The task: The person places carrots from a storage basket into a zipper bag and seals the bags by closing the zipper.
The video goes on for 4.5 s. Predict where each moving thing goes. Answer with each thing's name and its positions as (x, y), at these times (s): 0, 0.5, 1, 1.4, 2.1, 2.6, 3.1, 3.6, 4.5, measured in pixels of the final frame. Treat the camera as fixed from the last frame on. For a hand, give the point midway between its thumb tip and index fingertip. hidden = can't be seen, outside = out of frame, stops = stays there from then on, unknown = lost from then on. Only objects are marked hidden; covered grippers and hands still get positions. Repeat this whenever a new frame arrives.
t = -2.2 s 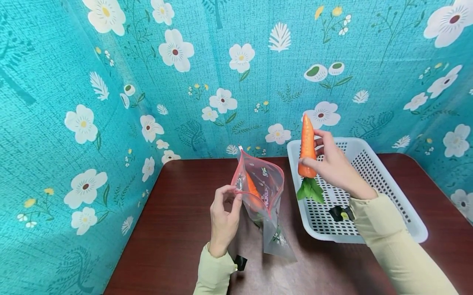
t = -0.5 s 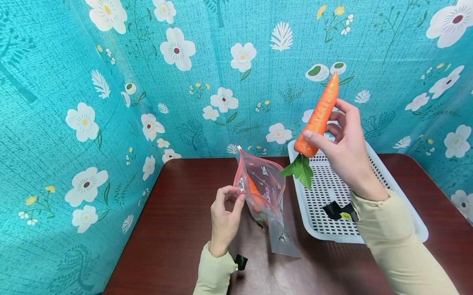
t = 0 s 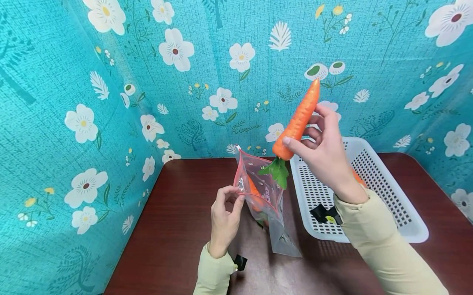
clear zipper bag with red seal: (264, 202) (264, 203) (265, 205) (264, 203) (266, 201) (266, 194) (272, 196) (271, 199) (270, 200)
carrot with broad green leaves: (297, 125) (282, 140) (275, 148) (255, 186) (255, 191) (259, 193) (264, 196) (263, 199) (262, 199)
left hand: (245, 193) (245, 193) (246, 193) (245, 193) (243, 190) (242, 174) (247, 177) (250, 186) (252, 189)
right hand: (301, 122) (281, 137) (275, 149) (270, 158) (287, 172) (302, 163) (310, 168) stops

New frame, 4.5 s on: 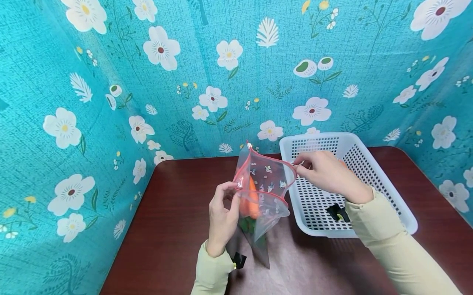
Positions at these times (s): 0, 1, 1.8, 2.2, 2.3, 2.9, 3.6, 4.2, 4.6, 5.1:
carrot with thin green stems: (350, 180) (350, 180) (350, 180) (345, 186) (345, 185) (343, 183) (337, 179) (331, 182) stops
right hand: (300, 168) (328, 151) (342, 170) (347, 176) (348, 176) (348, 176) (347, 182) (340, 186) stops

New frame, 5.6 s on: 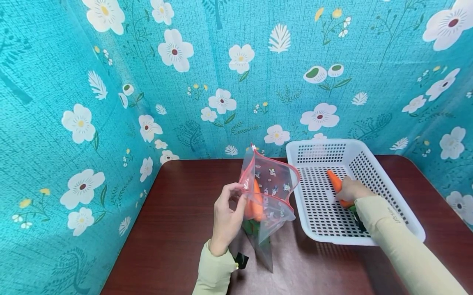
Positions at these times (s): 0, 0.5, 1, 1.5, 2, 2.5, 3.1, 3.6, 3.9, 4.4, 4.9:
carrot with thin green stems: (338, 187) (338, 186) (337, 186) (334, 182) (332, 176) (329, 171) (328, 165) (325, 162) (325, 160) (325, 158) (327, 151)
right hand: (347, 193) (348, 193) (346, 193) (342, 189) (338, 181) (335, 177) (330, 170) (327, 167) (326, 164) (325, 161) (325, 152)

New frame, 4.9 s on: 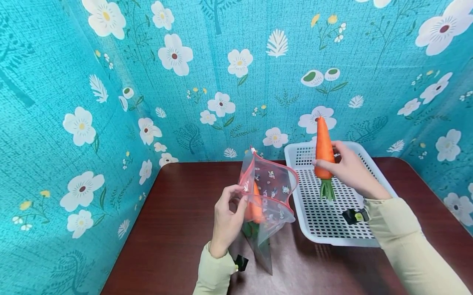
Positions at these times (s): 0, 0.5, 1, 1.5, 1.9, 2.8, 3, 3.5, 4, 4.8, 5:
carrot with broad green leaves: (256, 202) (256, 203) (255, 203) (255, 203) (255, 203) (255, 203) (255, 203) (254, 204) (255, 204) (247, 212) (246, 212)
carrot with thin green stems: (324, 152) (322, 144) (322, 138) (322, 134) (316, 134) (291, 146) (285, 152) (277, 158) (271, 164) (258, 200) (257, 200)
left hand: (250, 194) (249, 193) (248, 192) (248, 193) (249, 193) (249, 193) (249, 193) (250, 193) (249, 193) (237, 190) (236, 190)
right hand: (322, 154) (321, 145) (318, 138) (316, 134) (311, 134) (287, 149) (281, 155) (275, 164) (271, 165) (276, 172) (272, 176)

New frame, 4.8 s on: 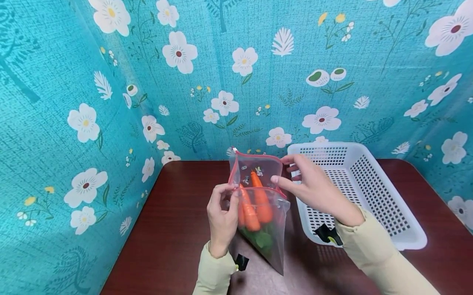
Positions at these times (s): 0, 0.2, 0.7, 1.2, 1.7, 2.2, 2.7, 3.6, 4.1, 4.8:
clear zipper bag with red seal: (261, 206) (260, 206) (256, 208) (252, 209) (251, 214) (249, 216) (247, 213) (246, 210) stops
carrot with broad green leaves: (250, 212) (249, 212) (244, 216) (243, 217) (243, 221) (242, 229) (239, 231) (239, 226) stops
carrot with thin green stems: (262, 201) (261, 201) (255, 204) (252, 202) (250, 208) (248, 214) (244, 215) (243, 212) stops
left hand: (241, 190) (239, 189) (238, 189) (232, 186) (208, 180) (198, 182) (192, 183) (196, 183) stops
right hand: (280, 172) (276, 176) (268, 189) (266, 187) (268, 200) (272, 195) (280, 176) (289, 172) (289, 170) (269, 171)

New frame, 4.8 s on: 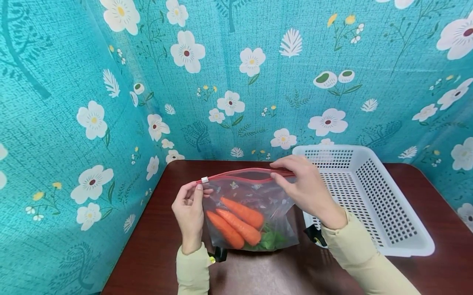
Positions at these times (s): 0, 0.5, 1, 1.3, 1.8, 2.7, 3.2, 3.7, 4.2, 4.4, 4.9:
clear zipper bag with red seal: (250, 211) (250, 214) (248, 218) (246, 220) stops
right hand: (275, 172) (241, 179) (224, 180) (220, 181) (214, 184) (213, 184) (213, 185) (214, 185) stops

